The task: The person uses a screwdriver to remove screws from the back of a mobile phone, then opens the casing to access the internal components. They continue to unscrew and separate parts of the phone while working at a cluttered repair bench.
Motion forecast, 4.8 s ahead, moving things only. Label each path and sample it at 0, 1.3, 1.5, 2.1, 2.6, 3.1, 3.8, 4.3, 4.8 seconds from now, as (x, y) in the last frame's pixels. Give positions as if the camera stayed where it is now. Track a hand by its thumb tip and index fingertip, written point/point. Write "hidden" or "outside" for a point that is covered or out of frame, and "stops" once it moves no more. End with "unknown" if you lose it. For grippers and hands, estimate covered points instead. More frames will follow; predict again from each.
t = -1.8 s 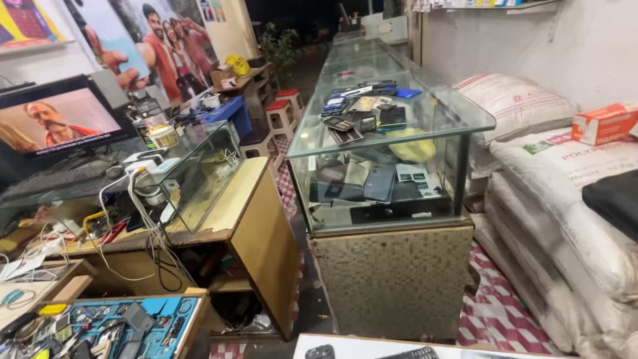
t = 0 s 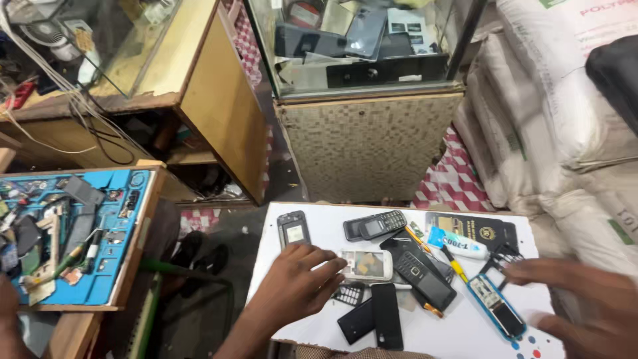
yellow and black screwdriver: (456, 265) (456, 265) (456, 265) (456, 265) (466, 275) (462, 262) (532, 284) (555, 285) (527, 281)
black keypad phone with open back: (426, 280) (426, 280) (426, 280) (426, 280) (426, 280) (426, 280) (433, 301) (432, 277) (406, 279)
long black phone back cover: (387, 315) (387, 315) (387, 315) (387, 315) (387, 315) (387, 315) (387, 315) (450, 326) (441, 338)
left hand: (341, 284)/(342, 271) (314, 315)/(313, 288) (317, 310)/(315, 297) (307, 301)/(308, 296) (311, 308)/(309, 302) (364, 302)/(361, 291) (425, 319)/(442, 286) (428, 274)/(431, 273) (401, 259)/(420, 280)

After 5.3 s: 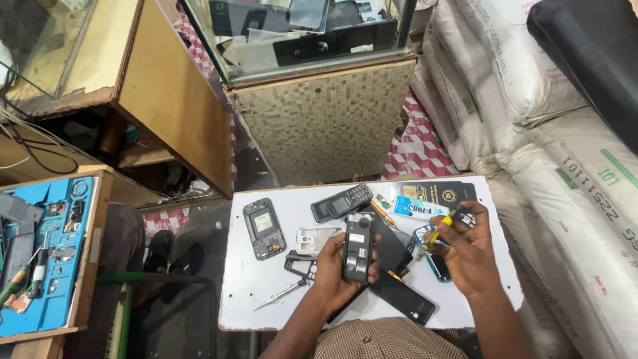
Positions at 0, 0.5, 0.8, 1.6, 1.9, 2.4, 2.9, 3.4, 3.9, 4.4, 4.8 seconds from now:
yellow and black screwdriver: (440, 229) (435, 237) (421, 252) (412, 259) (421, 260) (395, 272) (385, 258) (380, 253) (365, 256) (361, 250) (360, 248)
black keypad phone with open back: (358, 247) (355, 247) (360, 242) (360, 236) (359, 238) (360, 235) (355, 234) (355, 234) (352, 231) (351, 230) (348, 227)
left hand: (344, 233)/(379, 238) (348, 231)/(373, 237) (337, 227)/(373, 225) (336, 227)/(372, 225) (333, 227)/(367, 210) (335, 227)/(372, 226) (333, 226)/(359, 218) (333, 224)/(356, 215) (332, 224)/(362, 230) (331, 221)/(360, 226) (330, 220)/(357, 223)
right hand: (445, 229)/(462, 205) (423, 245)/(464, 217) (412, 260)/(454, 239) (402, 269)/(443, 249) (408, 269)/(455, 251) (388, 278)/(427, 266) (378, 266)/(405, 252) (373, 262)/(397, 247) (356, 265)/(377, 253) (356, 260)/(368, 240) (357, 254)/(363, 241)

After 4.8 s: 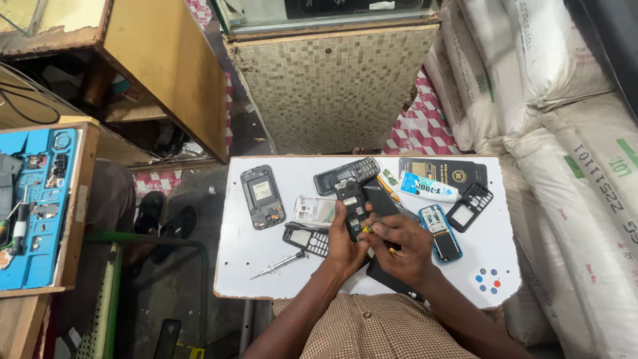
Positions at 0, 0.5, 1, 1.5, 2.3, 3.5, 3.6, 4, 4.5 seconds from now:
yellow and black screwdriver: (369, 230) (371, 234) (369, 234) (368, 235) (365, 237) (359, 252) (360, 252) (361, 240) (360, 241)
right hand: (364, 236)/(374, 224) (371, 238)/(383, 232) (360, 242)/(378, 234) (356, 234)/(370, 222) (352, 235)/(358, 224) (349, 246)/(344, 234) (346, 247)/(346, 234) (352, 236)/(354, 223) (349, 237)/(353, 227)

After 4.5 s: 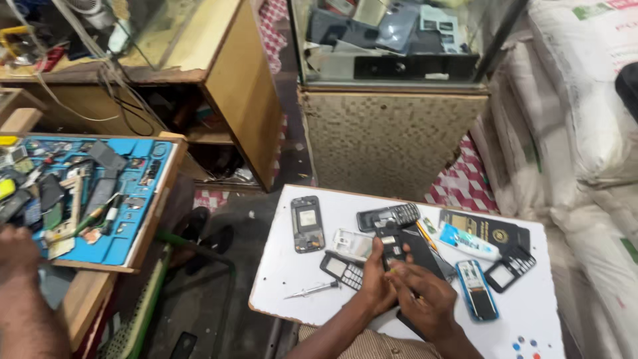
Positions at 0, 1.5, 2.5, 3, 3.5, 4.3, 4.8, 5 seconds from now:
yellow and black screwdriver: (404, 282) (400, 275) (401, 269) (402, 273) (402, 268) (405, 267) (403, 274) (405, 268)
right hand: (393, 277)/(399, 267) (396, 279)/(404, 262) (392, 279)/(405, 260) (394, 280)/(406, 260) (397, 273)/(410, 253) (401, 271)/(413, 257) (393, 282)/(407, 261) (401, 275)/(414, 258)

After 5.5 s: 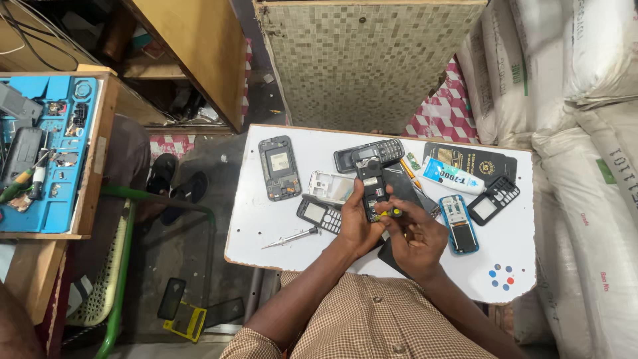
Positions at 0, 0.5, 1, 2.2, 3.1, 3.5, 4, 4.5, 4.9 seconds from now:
yellow and black screwdriver: (390, 212) (389, 211) (384, 211) (387, 207) (381, 212) (379, 213) (386, 210) (410, 205) (428, 203)
right hand: (386, 220)/(396, 199) (385, 219)/(396, 197) (385, 219)/(383, 199) (378, 213)/(398, 199) (379, 220)/(391, 203) (380, 220)/(389, 207) (385, 219)/(399, 202) (409, 211)/(435, 192) (427, 208)/(459, 191)

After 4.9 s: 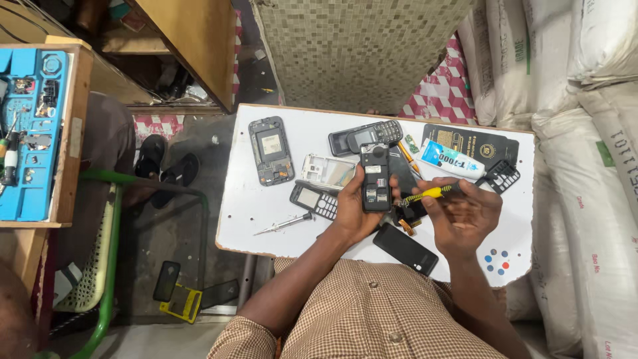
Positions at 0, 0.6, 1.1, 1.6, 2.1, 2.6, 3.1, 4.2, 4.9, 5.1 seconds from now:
yellow and black screwdriver: (431, 192) (438, 193) (440, 195) (439, 200) (435, 214) (444, 210) (457, 207) (439, 185) (479, 185) (487, 199)
black keypad phone with open back: (375, 177) (378, 182) (381, 182) (387, 189) (384, 188) (382, 198) (387, 205) (395, 205) (394, 213) (394, 214)
left hand: (356, 164)/(390, 173) (360, 167)/(390, 172) (362, 168)/(390, 167) (370, 177)/(390, 167) (366, 178)/(402, 182) (356, 165)/(401, 183) (369, 176)/(409, 191) (379, 178)/(415, 197) (379, 179)/(417, 209) (380, 179)/(419, 201)
right hand: (429, 197)/(464, 181) (432, 197)/(476, 183) (433, 201)/(477, 189) (431, 201)/(480, 200) (427, 212)/(427, 193) (444, 215)/(442, 205) (451, 211)/(458, 205) (450, 202)/(439, 186) (461, 197)/(452, 184) (465, 203)/(458, 187)

